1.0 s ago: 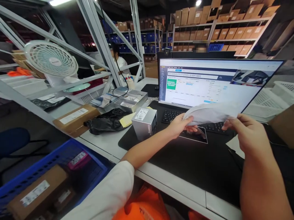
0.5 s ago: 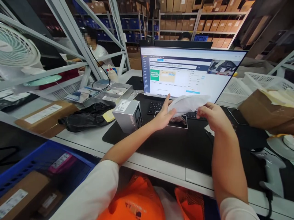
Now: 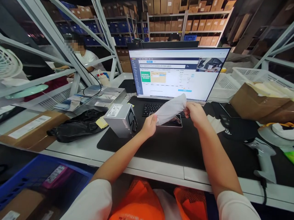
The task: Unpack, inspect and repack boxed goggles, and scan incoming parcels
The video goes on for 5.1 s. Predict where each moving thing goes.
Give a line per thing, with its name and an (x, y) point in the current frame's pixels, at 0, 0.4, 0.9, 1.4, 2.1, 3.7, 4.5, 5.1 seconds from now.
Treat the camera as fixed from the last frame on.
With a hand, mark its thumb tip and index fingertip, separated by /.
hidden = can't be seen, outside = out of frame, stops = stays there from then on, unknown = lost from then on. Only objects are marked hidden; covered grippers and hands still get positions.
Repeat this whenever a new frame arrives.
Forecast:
white translucent protective sleeve: (171, 109) (165, 115) (171, 117) (171, 119) (171, 119) (171, 119) hidden hidden
clear goggles with black arms: hidden (192, 101) (196, 96) (189, 107) (177, 110) (182, 106) (181, 102) (170, 118)
white cleaning cloth: (216, 124) (216, 124) (216, 124) hidden hidden (219, 89) (177, 115) (173, 133)
left hand: (156, 115)/(161, 116) (151, 115)/(153, 114) (169, 126)/(163, 124) (174, 118)/(175, 109) (159, 105)/(163, 108) (176, 119)/(173, 112) (165, 109)/(166, 98) (170, 125)/(177, 112)
right hand: (184, 104)/(186, 111) (209, 94)/(209, 99) (220, 93)/(211, 97) (202, 102)/(199, 111) (200, 99)/(193, 114) (227, 94)/(215, 97) (183, 104)/(181, 112) (171, 118)/(168, 128)

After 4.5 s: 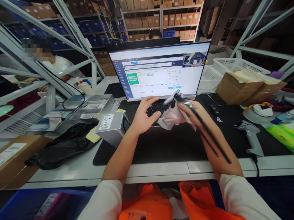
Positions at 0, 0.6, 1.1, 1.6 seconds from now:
clear goggles with black arms: (175, 101) (168, 119) (165, 111) (164, 111)
white cleaning cloth: (175, 116) (174, 136) (171, 128) (174, 117)
left hand: (161, 112)/(160, 99) (170, 127)/(174, 112) (163, 120)/(166, 107) (163, 118)/(165, 106)
right hand: (178, 103)/(177, 111) (169, 120)/(167, 129) (171, 106)/(166, 114) (173, 106)/(165, 109)

